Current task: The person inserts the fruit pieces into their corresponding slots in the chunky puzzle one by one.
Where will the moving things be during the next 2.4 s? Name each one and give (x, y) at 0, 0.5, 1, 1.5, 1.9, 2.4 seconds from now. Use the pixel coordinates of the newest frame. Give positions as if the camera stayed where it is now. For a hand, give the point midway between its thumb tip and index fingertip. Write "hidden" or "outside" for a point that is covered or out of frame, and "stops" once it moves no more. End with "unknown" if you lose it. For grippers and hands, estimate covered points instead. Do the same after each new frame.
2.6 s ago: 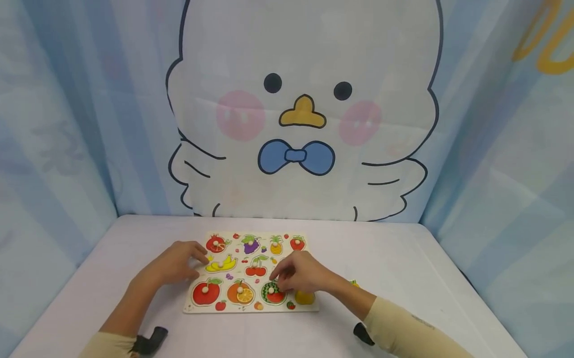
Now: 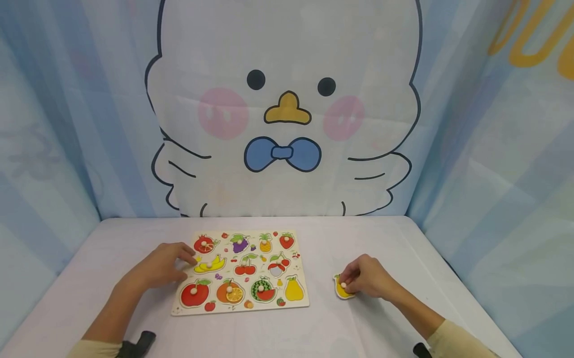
yellow pear puzzle piece: (343, 288) (320, 293) (318, 292) (315, 289) (297, 291) (295, 291)
right hand: (343, 283) (323, 285) (322, 289) (316, 284) (300, 287) (294, 286)

